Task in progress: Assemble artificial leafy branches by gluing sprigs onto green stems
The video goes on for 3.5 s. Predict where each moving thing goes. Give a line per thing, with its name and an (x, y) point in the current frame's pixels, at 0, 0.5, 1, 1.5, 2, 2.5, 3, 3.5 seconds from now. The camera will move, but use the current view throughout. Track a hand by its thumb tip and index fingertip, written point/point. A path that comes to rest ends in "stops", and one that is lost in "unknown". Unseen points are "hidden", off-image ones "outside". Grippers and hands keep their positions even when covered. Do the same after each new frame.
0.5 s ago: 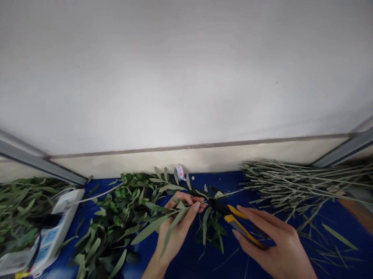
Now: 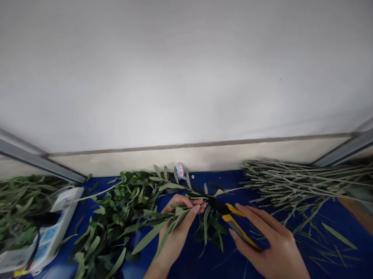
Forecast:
bunch of artificial olive sprigs: (176, 215) (175, 217) (174, 211) (176, 209) (180, 214) (185, 220) stops
left hand: (199, 205)/(193, 209) (196, 205)/(192, 207) (192, 202)/(194, 206) (194, 200)/(196, 194) (200, 204)/(201, 197) (206, 208)/(205, 199) (203, 207)/(204, 199) (204, 206)/(204, 199)

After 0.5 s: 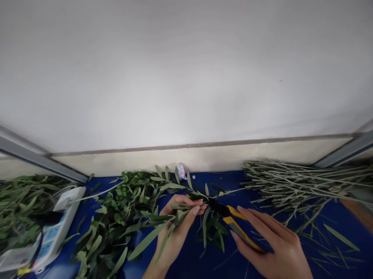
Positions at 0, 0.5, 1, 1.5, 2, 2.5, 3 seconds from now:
bunch of artificial olive sprigs: (176, 216) (175, 210) (177, 208) (181, 214) (186, 220) stops
left hand: (197, 205)/(193, 206) (194, 202)/(195, 206) (195, 200)/(197, 194) (202, 203)/(202, 197) (207, 208)/(206, 199) (204, 207)/(205, 199) (205, 206)/(205, 199)
right hand: (241, 229)/(238, 210) (243, 229)/(241, 210) (243, 228)/(241, 211) (240, 229)/(240, 205) (233, 228)/(235, 205) stops

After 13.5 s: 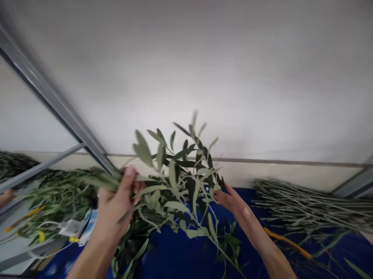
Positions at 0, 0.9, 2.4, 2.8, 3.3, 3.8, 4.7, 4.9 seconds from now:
bunch of artificial olive sprigs: (178, 178) (208, 157) (223, 153) (207, 158) (224, 157) (206, 160) (200, 167) (204, 164)
left hand: (145, 164)/(143, 179) (190, 181)/(177, 167) unknown
right hand: (239, 205)/(225, 183) (236, 178)/(233, 178) (249, 180)/(245, 182) (245, 184)/(244, 177) (258, 183)/(256, 181) (237, 187)/(234, 184) (212, 182)/(217, 195) (218, 181)/(217, 188)

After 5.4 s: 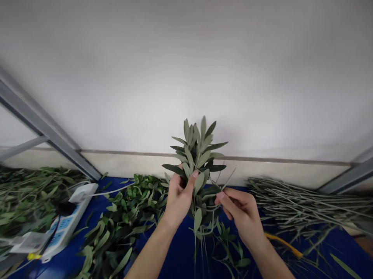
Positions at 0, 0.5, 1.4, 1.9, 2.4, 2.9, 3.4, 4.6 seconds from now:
bunch of artificial olive sprigs: (196, 167) (202, 171) (197, 181) (193, 179) (192, 177) (200, 173) (186, 170) (194, 169)
bare green stem offcuts: (223, 188) (225, 195) (223, 196) (222, 197) (227, 192) (230, 185) (229, 180) (224, 177)
left hand: (199, 169)/(196, 163) (210, 177)/(204, 170) (201, 174)/(198, 185) (188, 165)/(187, 171) (182, 164)/(191, 165) (192, 191)/(185, 162) (198, 187)/(194, 175) unknown
right hand: (217, 191)/(216, 207) (222, 202)/(219, 212) (213, 201)/(219, 212) (226, 201)/(228, 214) (224, 194)/(224, 191) (227, 185)/(229, 183) (224, 182)/(226, 176) (212, 188)/(206, 191)

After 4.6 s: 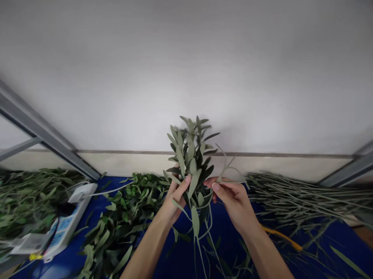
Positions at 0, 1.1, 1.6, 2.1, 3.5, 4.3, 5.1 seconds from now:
bunch of artificial olive sprigs: (191, 167) (146, 168) (163, 174) (168, 175) (228, 156) (240, 156) (302, 144)
bare green stem offcuts: (222, 174) (241, 199) (248, 195) hidden hidden hidden hidden
small heap of leaf clippings: (228, 254) (228, 254) (228, 254) (228, 254) (228, 254) (239, 222) (252, 194)
right hand: (210, 186)/(204, 189) (250, 195)/(246, 195) (255, 189)/(253, 188) unknown

